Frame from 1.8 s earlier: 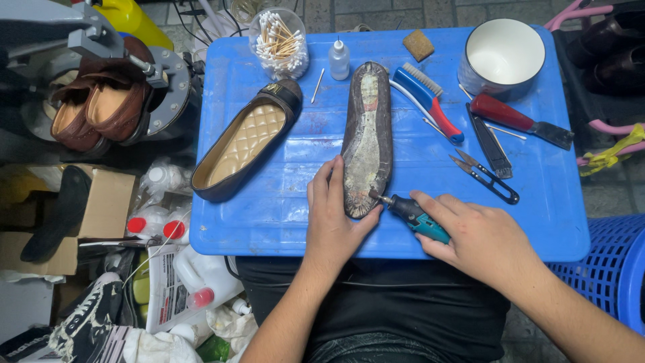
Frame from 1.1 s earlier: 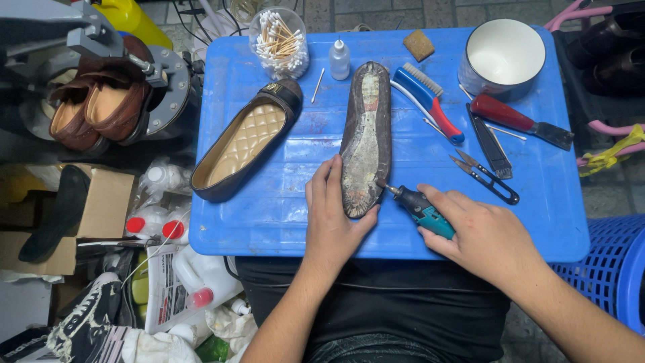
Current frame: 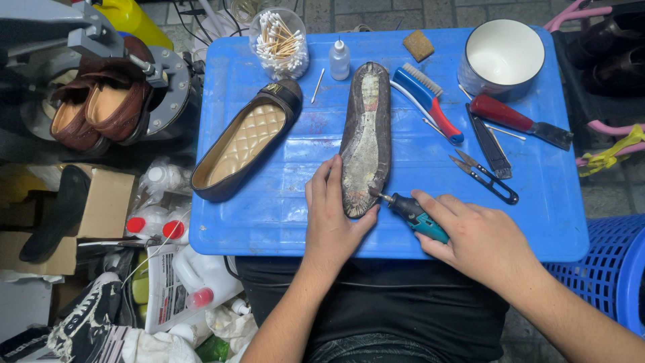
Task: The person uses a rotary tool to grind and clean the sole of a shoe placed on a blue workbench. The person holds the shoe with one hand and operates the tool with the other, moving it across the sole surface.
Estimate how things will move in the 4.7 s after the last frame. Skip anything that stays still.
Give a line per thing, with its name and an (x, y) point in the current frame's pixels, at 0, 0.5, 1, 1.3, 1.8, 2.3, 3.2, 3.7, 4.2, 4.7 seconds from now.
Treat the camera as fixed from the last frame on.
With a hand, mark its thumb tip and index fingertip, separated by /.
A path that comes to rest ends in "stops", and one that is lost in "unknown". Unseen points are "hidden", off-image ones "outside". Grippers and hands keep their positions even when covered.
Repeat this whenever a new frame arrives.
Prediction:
teal and black rotary tool: (431, 228) (433, 221) (433, 224) (435, 220) (432, 227) (435, 219) (466, 216) (484, 224) (483, 226) (455, 223)
left hand: (375, 210)/(336, 156) (376, 209)/(336, 155) (375, 210)/(336, 155) (375, 210)/(336, 154) (376, 209)/(336, 155) (375, 209)/(335, 154) (387, 195)/(376, 173) (390, 184)/(379, 168) (367, 180)/(361, 162) (371, 209)/(323, 141)
right hand: (419, 240)/(412, 189) (420, 234)/(418, 183) (419, 236)/(415, 188) (422, 233)/(421, 183) (421, 238)/(415, 189) (422, 233)/(421, 182) (439, 226)/(450, 179) (474, 218)/(466, 180) (469, 224)/(460, 183) (427, 232)/(426, 184)

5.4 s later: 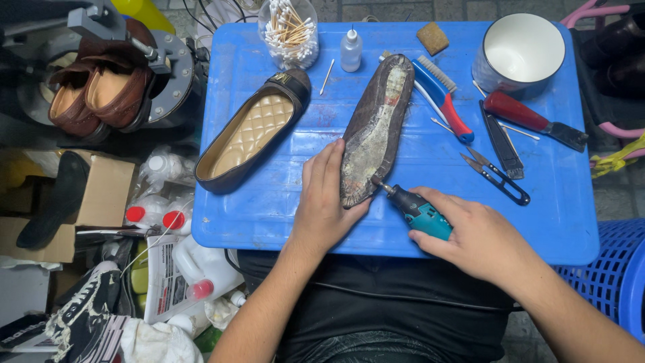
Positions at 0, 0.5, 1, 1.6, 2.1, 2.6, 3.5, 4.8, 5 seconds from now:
brown shoe with stripped sole: (377, 131) (378, 135) (399, 143) (392, 146) stops
teal and black rotary tool: (432, 223) (448, 225) (485, 244) (479, 242) (472, 240) stops
left hand: (370, 199)/(340, 139) (369, 197)/(346, 138) (365, 188)/(399, 148) (390, 178)/(424, 156) (396, 178)/(423, 160) stops
right hand: (408, 238)/(411, 191) (423, 242)/(425, 195) (462, 261)/(448, 206) (457, 256)/(446, 205) (451, 254)/(442, 203) stops

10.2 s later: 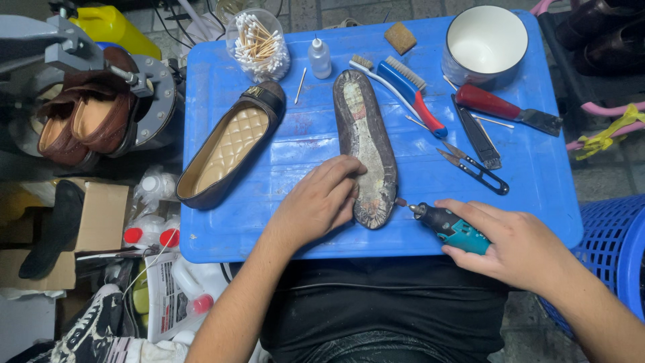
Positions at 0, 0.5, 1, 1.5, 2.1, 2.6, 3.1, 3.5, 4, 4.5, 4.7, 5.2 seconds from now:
brown shoe with stripped sole: (366, 148) (374, 145) (323, 200) (328, 207) (343, 222) (373, 228) (395, 231) (385, 228) (388, 258) stops
teal and black rotary tool: (466, 237) (486, 233) (475, 220) (426, 231) (439, 223) (488, 231) (483, 246) (476, 241) (437, 233) (431, 232) stops
left hand: (354, 196)/(353, 185) (381, 163)/(338, 122) (329, 235)/(321, 155) (356, 222)/(325, 173) (374, 208)/(313, 159) (354, 204)/(319, 137) (368, 221)/(374, 155) (354, 211)/(364, 154) (357, 242)/(381, 188) stops
right hand: (441, 253)/(433, 200) (460, 249)/(457, 197) (453, 236)/(459, 179) (401, 231)/(410, 184) (419, 219)/(422, 177) (466, 240)/(460, 190) (458, 264)/(441, 212) (447, 261)/(434, 200) (409, 249)/(401, 194) (406, 249)/(396, 194) stops

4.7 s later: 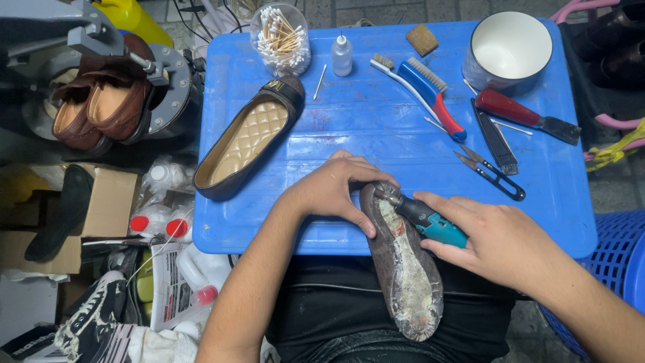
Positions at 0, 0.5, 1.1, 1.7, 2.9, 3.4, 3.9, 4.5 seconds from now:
brown shoe with stripped sole: (402, 258) (401, 259) (402, 259) (402, 260) (397, 246) (390, 229) (373, 192) (364, 182)
teal and black rotary tool: (446, 233) (445, 232) (444, 233) (445, 234) (468, 229) (458, 232) (466, 226) (451, 211)
left hand: (370, 241)/(397, 188) (370, 240)/(397, 187) (370, 239)/(397, 188) (370, 240)/(397, 187) (369, 223)/(393, 167) (424, 298)/(363, 221) (363, 258)/(363, 182) (351, 233)/(337, 169)
right hand: (420, 248)/(412, 193) (421, 248)/(412, 192) (420, 250)/(409, 195) (420, 252)/(409, 196) (443, 248)/(436, 199) (447, 229)/(430, 197) (443, 231)/(441, 188) (422, 224)/(435, 170)

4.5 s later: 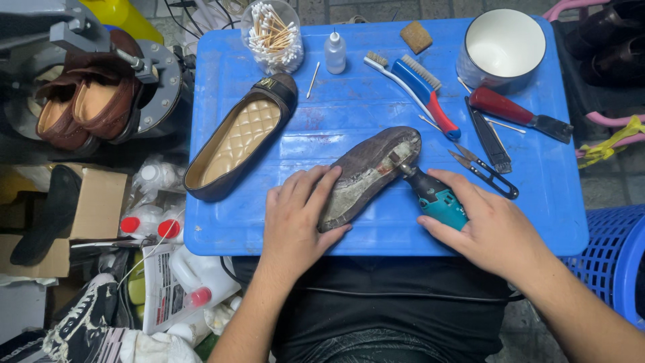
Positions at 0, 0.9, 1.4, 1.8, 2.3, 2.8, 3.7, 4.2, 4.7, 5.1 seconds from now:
teal and black rotary tool: (447, 210) (442, 211) (436, 217) (431, 220) (435, 217) (432, 224) (436, 228) (432, 231) (442, 222) (428, 229)
left hand: (347, 233)/(334, 168) (353, 231)/(344, 169) (352, 231)/(344, 168) (352, 232)/(344, 170) (353, 232)/(345, 170) (353, 231)/(344, 169) (353, 231)/(344, 168) (353, 231)/(344, 169) (353, 231)/(344, 168) (361, 225)/(334, 166)
right hand: (418, 223)/(431, 169) (420, 220)/(432, 170) (412, 227)/(425, 176) (412, 231)/(422, 180) (415, 226)/(428, 176) (412, 234)/(421, 182) (416, 238)/(428, 185) (409, 238)/(422, 188) (420, 231)/(438, 184) (409, 238)/(420, 186)

